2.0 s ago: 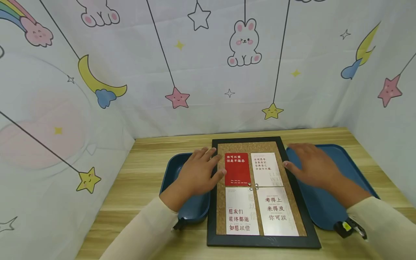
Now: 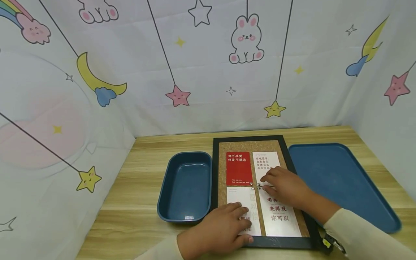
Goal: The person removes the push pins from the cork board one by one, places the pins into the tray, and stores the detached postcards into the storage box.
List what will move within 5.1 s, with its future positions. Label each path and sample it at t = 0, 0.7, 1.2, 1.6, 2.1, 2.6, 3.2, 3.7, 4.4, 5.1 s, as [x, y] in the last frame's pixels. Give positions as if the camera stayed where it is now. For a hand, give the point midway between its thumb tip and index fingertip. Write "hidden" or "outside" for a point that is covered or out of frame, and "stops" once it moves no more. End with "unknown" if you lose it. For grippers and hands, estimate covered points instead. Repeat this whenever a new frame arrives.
small metal push pin: [252, 188] [252, 188] hidden hidden hidden hidden [253, 186] [255, 185] [262, 184] [272, 181]
right hand: [258, 184] [250, 188] [248, 188] [249, 189] [250, 187] [251, 186] [250, 184] [250, 184] [259, 183] [269, 181]

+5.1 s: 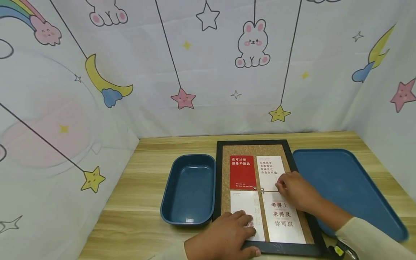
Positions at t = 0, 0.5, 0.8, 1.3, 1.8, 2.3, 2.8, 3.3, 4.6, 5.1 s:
small metal push pin: [277, 186] [285, 184] [287, 183] hidden hidden hidden hidden hidden hidden hidden
right hand: [273, 185] [280, 184] [285, 184] [289, 183] [296, 183] [301, 184] [307, 185] [309, 184] [302, 186] [292, 187]

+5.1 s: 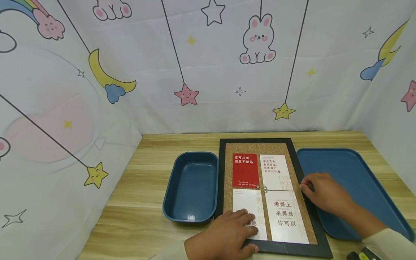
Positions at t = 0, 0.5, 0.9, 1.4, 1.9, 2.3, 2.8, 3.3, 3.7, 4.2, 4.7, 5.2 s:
white postcard with red text 愿我们最终都能如愿以偿: [250, 214] [250, 214] [250, 214] [250, 214] [250, 214] [250, 214] [249, 213] [249, 213] [249, 211] [251, 206] [253, 203] [248, 199]
right hand: [295, 187] [275, 189] [265, 190] [259, 191] [256, 192] [256, 192] [256, 192] [256, 194] [256, 192] [259, 187] [261, 184] [257, 181]

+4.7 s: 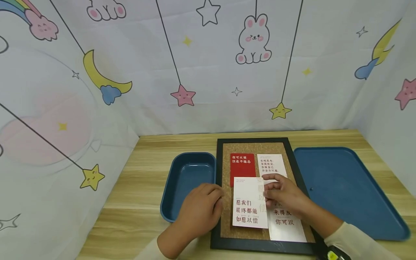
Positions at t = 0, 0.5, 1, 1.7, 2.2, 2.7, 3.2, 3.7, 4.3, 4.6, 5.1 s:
white postcard with red text 愿我们最终都能如愿以偿: [250, 202] [246, 199] [241, 197] [235, 195] [231, 195] [229, 195] [227, 196] [224, 195] [219, 195] [218, 194] [214, 194]
left hand: [220, 197] [212, 194] [205, 193] [193, 192] [182, 189] [171, 184] [164, 186] stops
right hand: [258, 184] [254, 181] [251, 179] [245, 178] [242, 178] [240, 178] [237, 178] [234, 178] [229, 177] [228, 177] [224, 177]

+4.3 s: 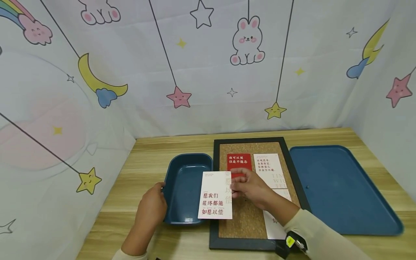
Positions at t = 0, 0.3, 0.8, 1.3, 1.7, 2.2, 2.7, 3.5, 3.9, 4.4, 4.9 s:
white postcard with red text 愿我们最终都能如愿以偿: [216, 195] [215, 194] [211, 194] [208, 195] [206, 195] [203, 195] [201, 195] stops
right hand: [226, 178] [225, 177] [221, 177] [218, 177] [216, 178] [213, 177] [211, 178] [210, 179] [206, 181] [203, 185] [205, 180]

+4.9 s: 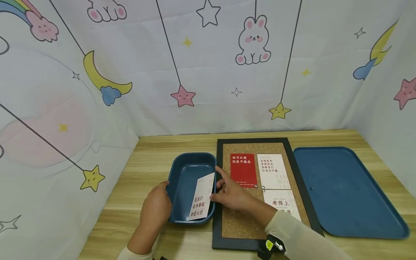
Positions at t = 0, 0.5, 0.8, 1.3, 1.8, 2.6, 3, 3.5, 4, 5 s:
right hand: [209, 180] [209, 180] [208, 181] [209, 182] [220, 180] [233, 181] [239, 181] [244, 181] [249, 181] [257, 182]

